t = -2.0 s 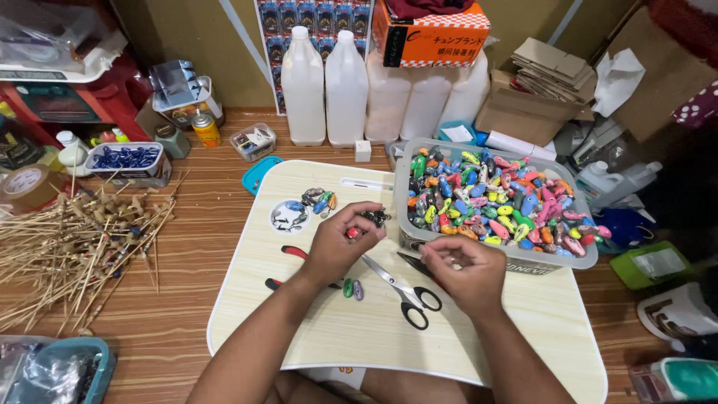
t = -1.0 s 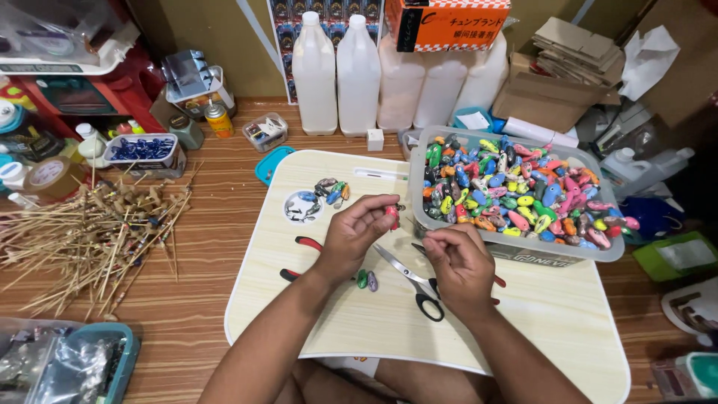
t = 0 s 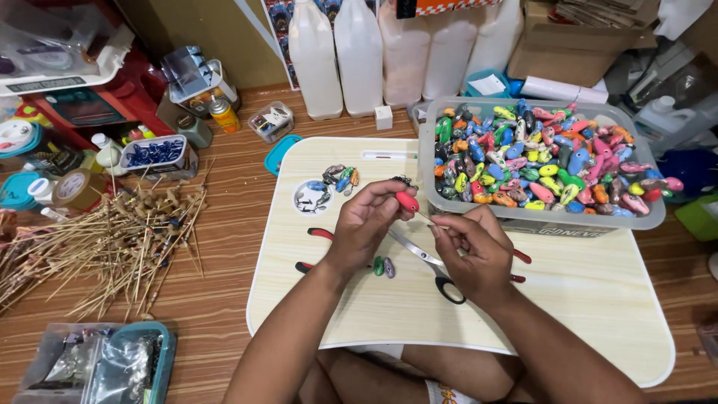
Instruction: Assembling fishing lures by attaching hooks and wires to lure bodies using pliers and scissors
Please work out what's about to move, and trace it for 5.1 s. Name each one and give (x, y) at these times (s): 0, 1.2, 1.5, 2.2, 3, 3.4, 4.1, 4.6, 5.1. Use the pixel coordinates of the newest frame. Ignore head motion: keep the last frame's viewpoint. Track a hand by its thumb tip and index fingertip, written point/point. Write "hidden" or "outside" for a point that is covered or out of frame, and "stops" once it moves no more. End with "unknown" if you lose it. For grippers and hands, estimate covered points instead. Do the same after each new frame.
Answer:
red lure body: (407, 201) (420, 215) (422, 215) (422, 217) (426, 226) (426, 220) (426, 224) (430, 230) (433, 233)
left hand: (393, 201)/(403, 184) (409, 213)/(418, 200) (410, 214)/(419, 200) (409, 214)/(418, 202) (416, 227)/(421, 214) (412, 223)/(421, 210) (410, 224)/(419, 212) (416, 229)/(423, 220) (419, 234)/(424, 226)
right hand: (433, 226)/(433, 218) (434, 228)/(437, 222) (437, 228)/(437, 222) (437, 229)/(437, 222) (440, 233)/(440, 227) (435, 232)/(436, 225) (440, 233)/(440, 227) (443, 236)/(443, 235) (439, 238)/(442, 240)

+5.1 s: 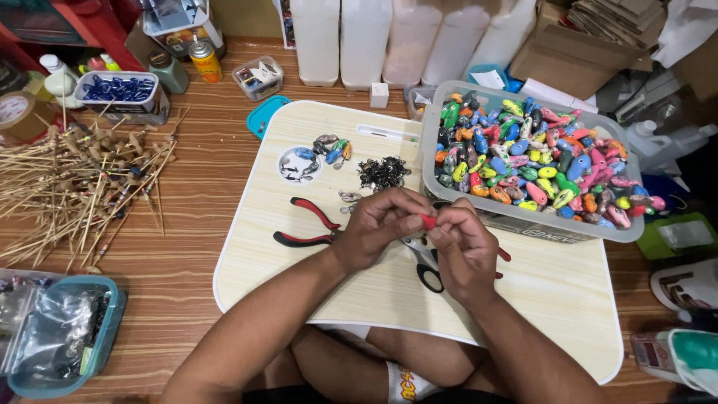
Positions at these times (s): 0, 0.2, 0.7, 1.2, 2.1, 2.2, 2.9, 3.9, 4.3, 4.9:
red lure body: (429, 222) (428, 220) (434, 213) (432, 207) (418, 199) (418, 199) (420, 200) (425, 223) (427, 224) (422, 222)
left hand: (415, 222)/(421, 214) (415, 219)/(420, 212) (426, 213)/(429, 206) (428, 204)/(435, 200) (431, 211)/(415, 189) (433, 214)/(415, 190) (437, 213)/(415, 188) (415, 226)/(430, 215) (415, 228)/(429, 218) (409, 221)/(420, 212)
right hand: (433, 228)/(436, 230) (431, 226)/(433, 227) (434, 222)/(432, 219) (432, 218)/(432, 215) (414, 229)/(415, 217) (416, 227)/(419, 217) (421, 227)/(425, 221) (416, 226)/(426, 225) (418, 228)/(427, 229) (416, 235)/(423, 233)

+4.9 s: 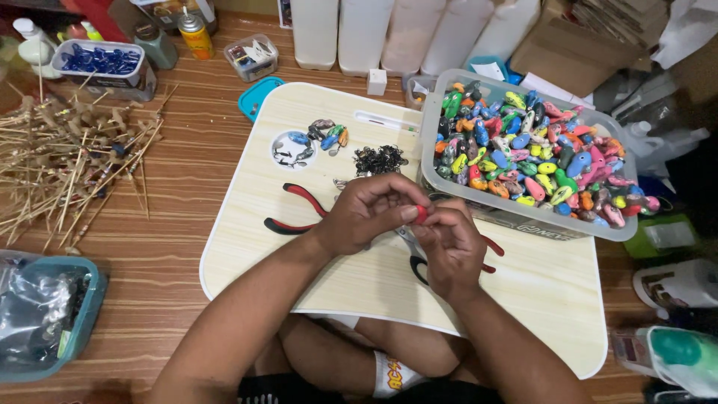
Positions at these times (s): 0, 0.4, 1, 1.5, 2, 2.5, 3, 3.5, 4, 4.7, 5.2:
red lure body: (422, 213) (423, 219) (421, 222) (420, 221) (414, 193) (403, 192) (404, 191) (411, 192) (434, 216) (432, 193) (441, 196)
left hand: (410, 212)/(422, 203) (415, 216)/(424, 208) (415, 219)/(422, 210) (414, 215)/(414, 211) (404, 186)/(412, 182) (423, 211)/(403, 180) (425, 208)/(402, 175) (426, 208)/(411, 182) (434, 224)/(449, 210) (451, 215)/(428, 183) (436, 213)/(432, 182)
right hand: (415, 226)/(421, 225) (417, 228)/(422, 227) (415, 228)/(421, 228) (420, 227)/(421, 224) (410, 214)/(416, 205) (399, 223)/(403, 213) (400, 221)/(406, 214) (411, 217)/(413, 210) (424, 204)/(424, 192) (435, 209)/(422, 205) (439, 213)/(436, 202)

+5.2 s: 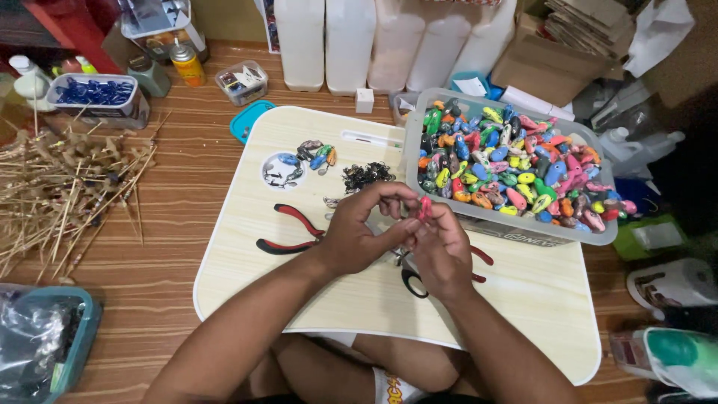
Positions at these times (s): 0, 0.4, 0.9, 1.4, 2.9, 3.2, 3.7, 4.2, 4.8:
red lure body: (424, 209) (424, 210) (410, 203) (363, 160) (410, 208) (412, 208) (415, 209) (415, 209) (415, 215)
metal hook with wire and swivel: hidden hidden hidden (416, 206) (407, 220) (409, 220) (410, 222) (412, 233) (410, 241)
left hand: (418, 225)/(413, 195) (400, 204)/(406, 188) (409, 217)/(402, 198) (357, 164)/(357, 138) (400, 206)/(414, 192) (401, 205)/(415, 192) (404, 207)/(417, 193) (401, 205)/(416, 194) (404, 208)/(418, 199)
right hand: (423, 225)/(419, 215) (418, 225)/(418, 219) (410, 218)/(418, 214) (423, 214)/(422, 205) (419, 222)/(422, 214) stops

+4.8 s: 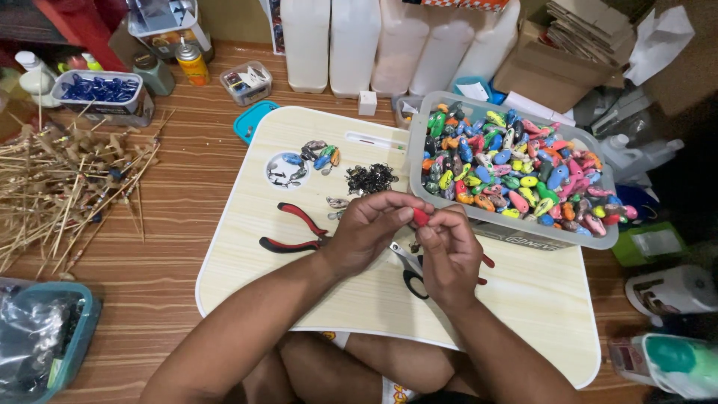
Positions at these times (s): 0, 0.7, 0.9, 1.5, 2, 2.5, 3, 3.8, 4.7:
red lure body: (420, 218) (415, 226) (415, 215) (404, 193) (414, 201) (419, 220) (401, 207) (408, 215) (401, 217)
metal hook with wire and swivel: (414, 244) (412, 230) (412, 226) (410, 215) (417, 200) hidden hidden (382, 226) (377, 223)
left hand: (409, 211)/(423, 202) (408, 222)/(411, 219) (406, 210)/(416, 204) (393, 189)/(404, 174) (417, 211)/(417, 191) (422, 226)/(427, 214) (405, 209)/(406, 199) (412, 220)/(416, 206) (407, 222)/(408, 211)
right hand: (427, 226)/(429, 226) (415, 229)/(414, 228) (418, 224)/(417, 222) (409, 225)/(412, 213) (414, 219)/(419, 214) (436, 218)/(440, 215) (457, 213)/(482, 208) (420, 214)/(423, 201) (419, 216)/(419, 206)

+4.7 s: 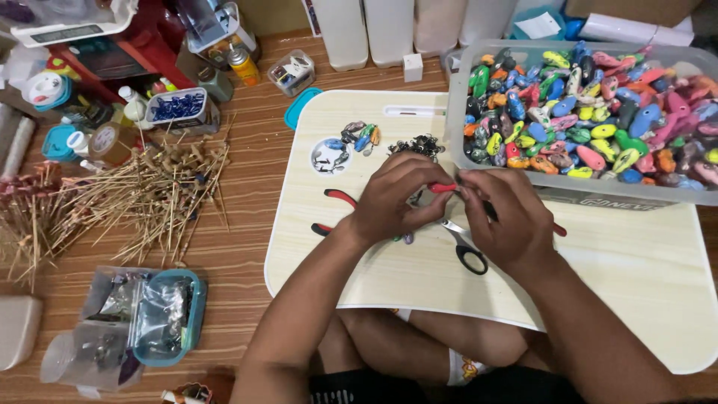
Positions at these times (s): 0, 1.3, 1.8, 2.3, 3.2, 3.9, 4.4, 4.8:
red lure body: (442, 187) (444, 187) (446, 191) (438, 194) (438, 193) (453, 184) (470, 178) (465, 187)
metal hook with wire and swivel: (416, 196) (421, 187) (423, 193) (417, 195) (419, 189) (431, 194) (452, 177) (452, 186)
left hand: (450, 192)/(449, 180) (451, 194)/(451, 182) (453, 199)/(452, 189) (449, 202)/(447, 195) (447, 200)/(443, 192) (461, 208)/(443, 135) (446, 184)/(442, 176) (444, 191)/(449, 193)
right hand: (463, 184)/(461, 173) (471, 192)/(469, 187) (472, 197)/(471, 190) (469, 194)/(471, 204) (476, 199)/(471, 198) (469, 189)/(469, 180) (471, 186)/(476, 168) (467, 192)/(463, 176)

